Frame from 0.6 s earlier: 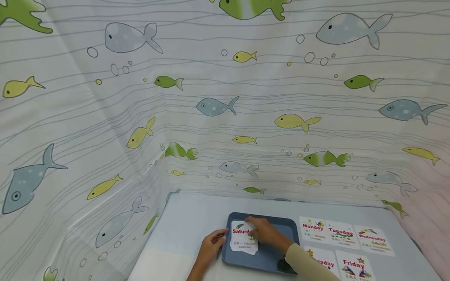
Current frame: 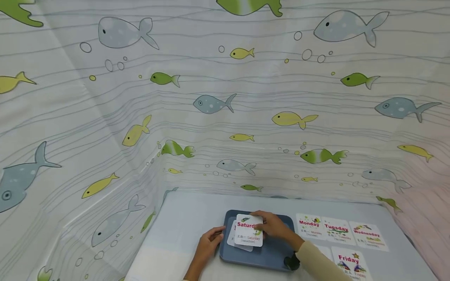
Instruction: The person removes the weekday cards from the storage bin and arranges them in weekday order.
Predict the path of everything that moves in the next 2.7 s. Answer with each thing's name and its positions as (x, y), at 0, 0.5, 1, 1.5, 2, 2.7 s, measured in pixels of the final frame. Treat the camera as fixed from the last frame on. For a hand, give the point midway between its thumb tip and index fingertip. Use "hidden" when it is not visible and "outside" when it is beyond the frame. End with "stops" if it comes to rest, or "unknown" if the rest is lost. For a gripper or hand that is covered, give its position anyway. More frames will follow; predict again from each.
Saturday card: (249, 230) (266, 228) (293, 228) (325, 236) (363, 248) (380, 266)
right hand: (247, 223) (265, 220) (292, 220) (325, 227) (362, 237) (382, 255)

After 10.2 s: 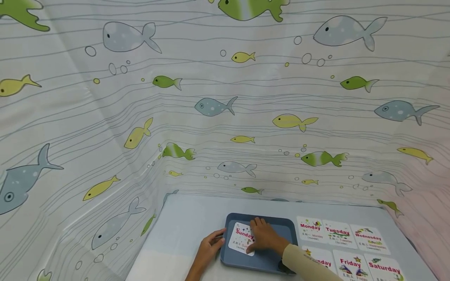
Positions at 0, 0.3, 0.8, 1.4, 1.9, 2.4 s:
Sunday card: (243, 239) (244, 238) (246, 239) (257, 237) (280, 239) (298, 248)
right hand: (244, 240) (247, 232) (248, 230) (259, 227) (282, 227) (302, 237)

